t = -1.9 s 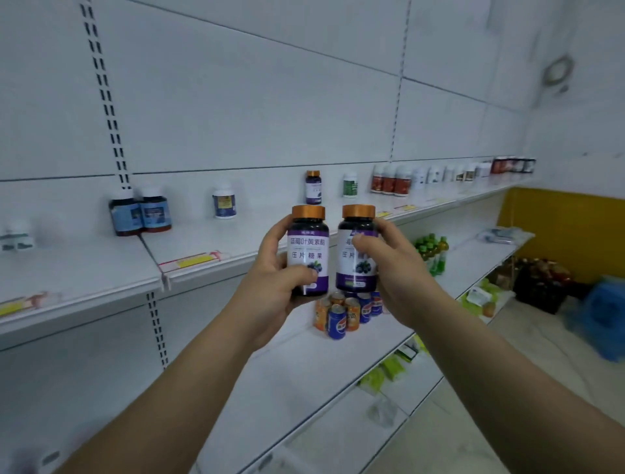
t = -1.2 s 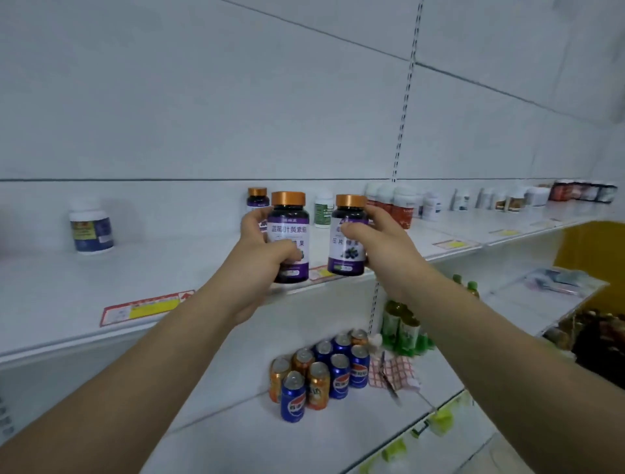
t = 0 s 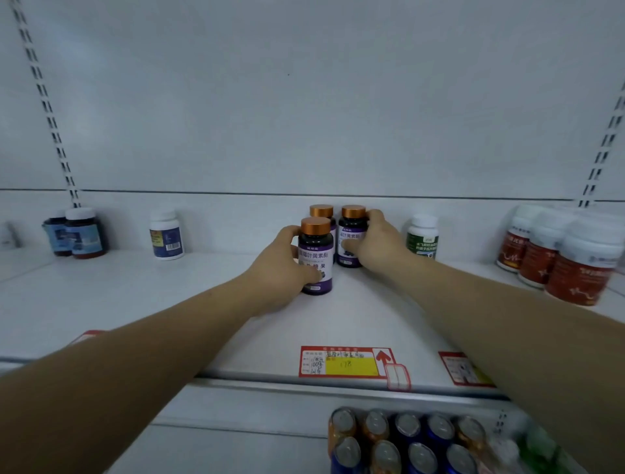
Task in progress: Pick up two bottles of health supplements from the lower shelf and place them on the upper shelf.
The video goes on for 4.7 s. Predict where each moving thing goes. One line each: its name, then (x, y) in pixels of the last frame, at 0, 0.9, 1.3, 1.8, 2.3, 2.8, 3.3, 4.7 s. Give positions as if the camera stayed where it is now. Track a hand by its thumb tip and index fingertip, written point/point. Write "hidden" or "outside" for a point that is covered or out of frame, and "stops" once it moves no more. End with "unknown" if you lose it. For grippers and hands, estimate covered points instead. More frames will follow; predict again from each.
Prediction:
purple-label bottle with orange cap: (315, 256) (321, 243) stops
left hand: (323, 272)/(308, 227) (322, 259)/(292, 218) (237, 286)/(220, 245) outside outside outside outside outside
right hand: (342, 240)/(360, 217) (340, 276)/(360, 253) (262, 212)/(284, 183) outside outside outside outside outside

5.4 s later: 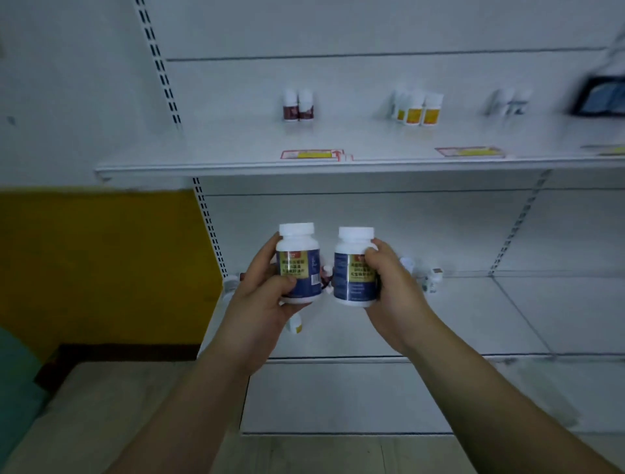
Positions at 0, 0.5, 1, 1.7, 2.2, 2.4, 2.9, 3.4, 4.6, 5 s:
white bottle with blue and gold label: (298, 263) (567, 200) outside outside outside outside outside outside hidden hidden
white bottle with blue and gold label: (355, 267) outside outside outside outside outside outside outside hidden hidden
left hand: (292, 281)/(293, 232) (537, 206)/(561, 136) outside outside outside outside outside outside (589, 257)/(522, 219) (376, 330)/(336, 314)
right hand: (362, 254)/(349, 238) outside outside outside outside outside outside outside (609, 156)/(541, 111) (364, 277)/(350, 265)

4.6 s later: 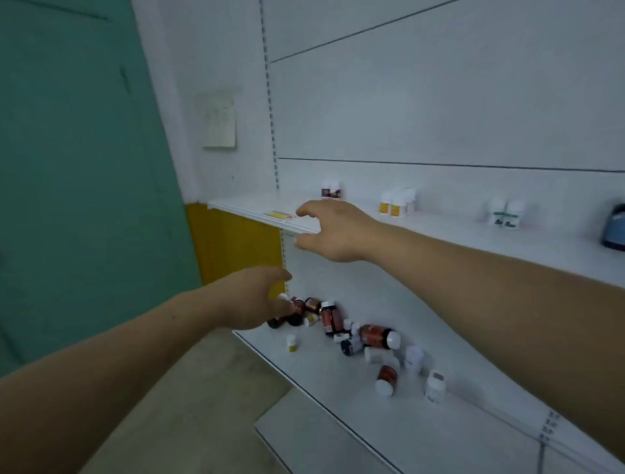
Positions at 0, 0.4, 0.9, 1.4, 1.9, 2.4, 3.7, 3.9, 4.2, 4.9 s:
small white bottle with yellow label: (311, 319) (311, 319) (311, 319) (311, 319) (313, 322) (299, 323) (313, 209) (346, 217) (364, 210) (375, 206)
small white bottle with yellow label: (292, 343) (292, 343) (292, 343) (296, 348) (308, 353) (313, 340) (339, 206) (367, 208) (386, 213) (388, 208)
left hand: (295, 304)/(292, 271) (259, 332)/(256, 316) (258, 319)/(256, 311) (288, 324)/(294, 318) (306, 331)/(313, 325) (296, 322)/(299, 312) (313, 212)/(316, 190) (342, 220)/(353, 199) (363, 213)/(366, 199) (368, 213)/(370, 199)
right hand: (291, 236)/(296, 208) (280, 301)/(286, 293) (284, 322)/(297, 315) (293, 344)/(302, 339) (304, 349)/(313, 343) (313, 331)/(318, 325) (334, 207)/(332, 186) (359, 210)/(362, 191) (375, 215)/(389, 197) (377, 208)/(398, 187)

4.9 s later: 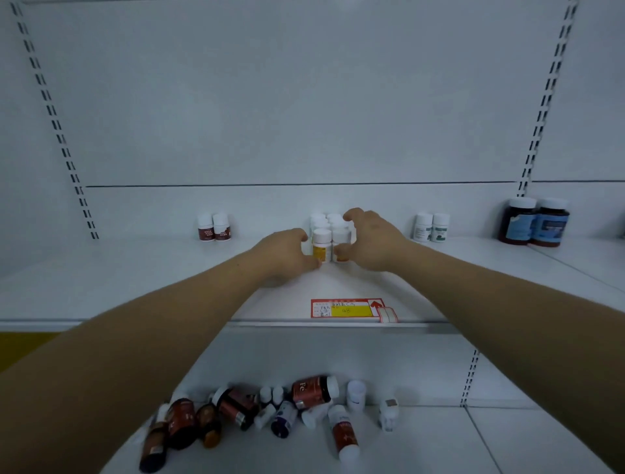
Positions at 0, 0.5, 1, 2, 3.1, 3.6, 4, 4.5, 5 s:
dark bottle with red Fe label: (181, 420) (181, 420) (181, 420) (184, 413) (140, 442) outside outside hidden hidden
dark bottle with red Fe label: (234, 407) (234, 407) (234, 407) (224, 402) (151, 448) outside outside hidden hidden
left hand: (322, 259)/(307, 237) (211, 387)/(194, 328) outside (195, 422)/(171, 401) (113, 455)/(112, 434) outside/(47, 462) outside unknown
right hand: (333, 250)/(343, 216) (204, 316)/(205, 264) (121, 473)/(134, 406) (225, 419)/(234, 391) (151, 455)/(165, 417) outside/(120, 473) outside unknown

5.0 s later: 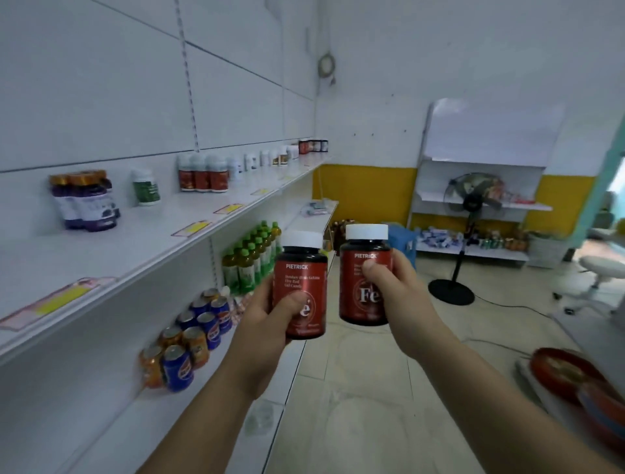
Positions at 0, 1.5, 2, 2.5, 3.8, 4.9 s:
dark bottle with red Fe label: (300, 285) (359, 154) (359, 143) (345, 137) (313, 147) hidden
dark bottle with red Fe label: (365, 276) (375, 154) (371, 146) (356, 138) (318, 145) hidden
left hand: (303, 296)/(297, 268) (360, 151)/(359, 149) (361, 141)/(360, 139) (349, 136)/(346, 135) (318, 147)/(311, 145) (337, 151)/(330, 146)
right hand: (361, 262)/(364, 245) (373, 147)/(376, 143) (370, 140)/(372, 137) (357, 134)/(357, 132) (318, 144)/(313, 140) (331, 141)/(321, 135)

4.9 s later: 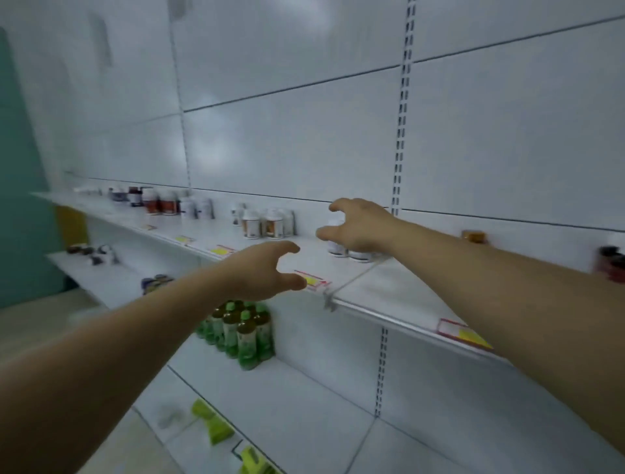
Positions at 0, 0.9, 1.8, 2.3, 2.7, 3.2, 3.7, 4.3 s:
dark bottle with red Fe label: hidden hidden (102, 249) (102, 249) (102, 249) (102, 249) (103, 248) (79, 232)
white bottle with red label: hidden hidden (95, 259) (95, 259) (95, 259) (95, 259) (96, 259) (75, 241)
left hand: (309, 281)/(301, 245) (67, 278)/(63, 266) (30, 242)/(31, 238) (36, 245)/(39, 243) (35, 244)/(41, 243) (61, 244)/(69, 243) (96, 249)/(105, 247) (76, 231)/(83, 228)
right hand: (314, 229)/(328, 204) (75, 253)/(90, 244) (42, 233)/(55, 228) (52, 236)/(66, 235) (55, 239)/(67, 241) (80, 247)/(85, 251) (89, 254)/(100, 258) (70, 238)/(75, 240)

